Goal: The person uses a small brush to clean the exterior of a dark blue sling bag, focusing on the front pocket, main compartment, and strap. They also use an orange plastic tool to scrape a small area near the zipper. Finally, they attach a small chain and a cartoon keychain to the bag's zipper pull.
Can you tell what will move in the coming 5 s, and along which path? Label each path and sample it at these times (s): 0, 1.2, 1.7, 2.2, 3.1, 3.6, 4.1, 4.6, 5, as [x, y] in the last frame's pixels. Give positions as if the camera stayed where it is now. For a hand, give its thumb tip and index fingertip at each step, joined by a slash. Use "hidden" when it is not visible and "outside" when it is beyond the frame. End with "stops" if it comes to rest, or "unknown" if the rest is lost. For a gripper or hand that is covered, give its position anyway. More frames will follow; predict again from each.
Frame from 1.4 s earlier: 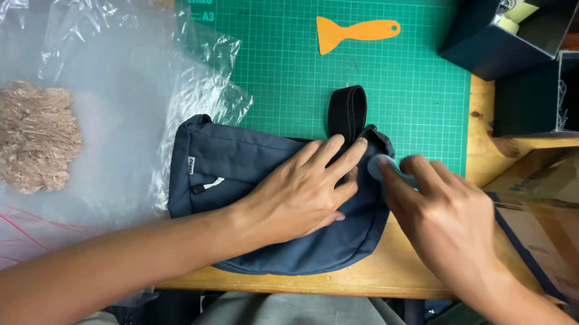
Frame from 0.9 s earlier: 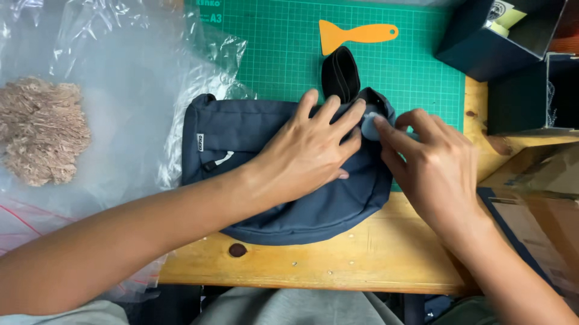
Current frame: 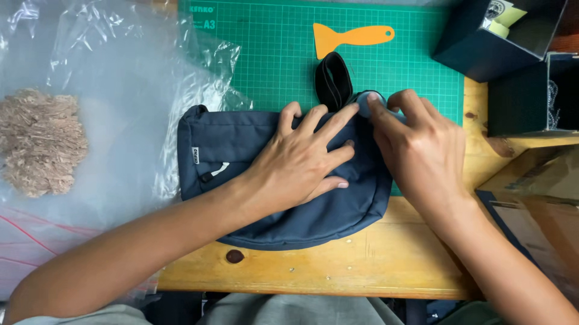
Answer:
dark blue sling bag: [284, 179] [285, 176] [286, 176] [288, 176] [287, 177] [288, 182] [289, 183] [285, 192] [285, 193]
small light blue brush: [380, 108] [395, 152] [445, 101] [406, 98] [425, 90] [444, 103] stops
left hand: [345, 183]/[343, 150] [348, 184]/[336, 142] [349, 183]/[338, 144] [351, 183]/[362, 112] [350, 183]/[358, 126] [338, 157]/[339, 102] [335, 164]/[328, 119] [331, 160]/[309, 141] [334, 168]/[312, 153]
right hand: [381, 113]/[371, 101] [401, 154]/[393, 142] [436, 104]/[433, 89] [410, 103]/[408, 86] [421, 96]/[423, 80] [366, 129]/[362, 117] [370, 121]/[365, 113] [381, 112]/[383, 94] [366, 135]/[366, 134]

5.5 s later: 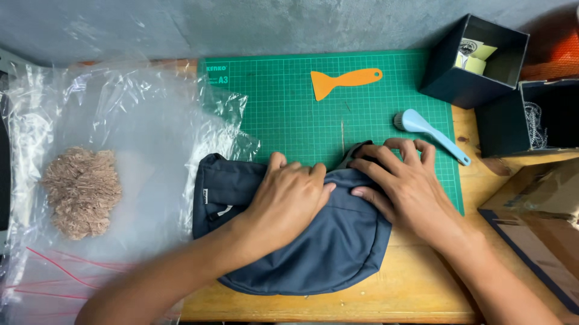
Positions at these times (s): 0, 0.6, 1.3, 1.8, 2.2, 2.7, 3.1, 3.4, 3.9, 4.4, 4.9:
dark blue sling bag: [293, 226] [296, 225] [306, 209] [305, 210] [302, 212] [306, 215] [305, 214] [303, 215] [296, 216] stops
dark box of small chains: [532, 117] [532, 117] [532, 117] [532, 117] [532, 117] [532, 117] [532, 117] [521, 129] [501, 123] [532, 109] [519, 116]
dark box of yellow labels: [476, 61] [476, 61] [476, 61] [476, 61] [476, 61] [476, 61] [476, 61] [470, 63] [463, 57] [502, 46] [512, 51]
left hand: [334, 186]/[315, 189] [336, 181]/[325, 171] [333, 202]/[337, 173] [349, 186]/[360, 165] [356, 171]/[357, 165] [372, 169]/[375, 160] [372, 153]/[372, 152] [371, 156]/[375, 155] [369, 160]/[371, 157] stops
right hand: [352, 192]/[349, 164] [352, 189]/[355, 162] [371, 165]/[374, 154] [381, 170]/[374, 162] [378, 162]/[387, 167] [374, 160]/[381, 158] [480, 130]/[524, 81] [479, 151]/[480, 102] [451, 103]/[468, 77] [479, 86]/[497, 74] [521, 111]/[524, 105]

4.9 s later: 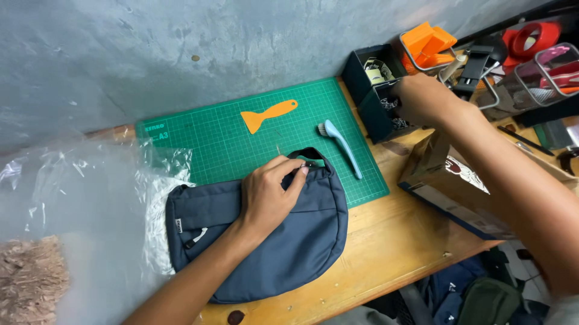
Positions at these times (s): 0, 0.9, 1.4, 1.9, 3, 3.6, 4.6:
dark blue sling bag: [259, 235] [267, 232] [267, 231] [271, 224] [270, 219] [269, 221] [266, 224]
small beaded chain: hidden [438, 50] [311, 153] [308, 159] [311, 167] [312, 163] [311, 167]
left hand: [303, 169]/[306, 166] [308, 162]/[307, 168] [295, 157]/[300, 157] [294, 151]/[300, 150] [301, 155]/[307, 154] [302, 157]/[306, 157] [301, 160]/[304, 158]
right hand: [399, 109]/[400, 105] [448, 48]/[432, 51] [321, 150]/[312, 147] [318, 162]/[314, 160] [323, 166]/[323, 174] [323, 165]/[322, 171] [319, 182]/[322, 178]

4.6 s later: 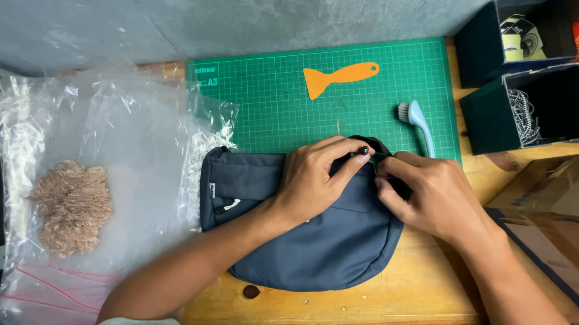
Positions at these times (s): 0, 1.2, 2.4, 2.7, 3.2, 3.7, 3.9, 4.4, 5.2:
dark blue sling bag: [302, 218] [301, 219] [297, 220] [312, 214] [316, 218] [305, 227] [300, 223] [301, 224] [298, 219]
small beaded chain: [375, 162] [368, 161] [393, 173] [400, 176] [408, 183] [400, 175] [400, 174] [385, 164] [361, 160]
cartoon skull keychain tag: hidden hidden outside outside outside [488, 219] [458, 215] [427, 220] [386, 184]
left hand: [365, 154]/[369, 150] [353, 160]/[365, 143] [363, 172]/[377, 147] [381, 171]/[388, 169] [388, 175]/[397, 173] [378, 167]/[384, 168] [370, 164]/[377, 164] [364, 161]/[377, 158] [367, 163]/[368, 161]
right hand: [380, 181]/[385, 177] [375, 163]/[371, 157] [381, 166]/[375, 166] [463, 187]/[462, 169] outside [537, 195]/[508, 183] [466, 183]/[443, 187] [403, 171]/[399, 176] [374, 199]/[384, 166]

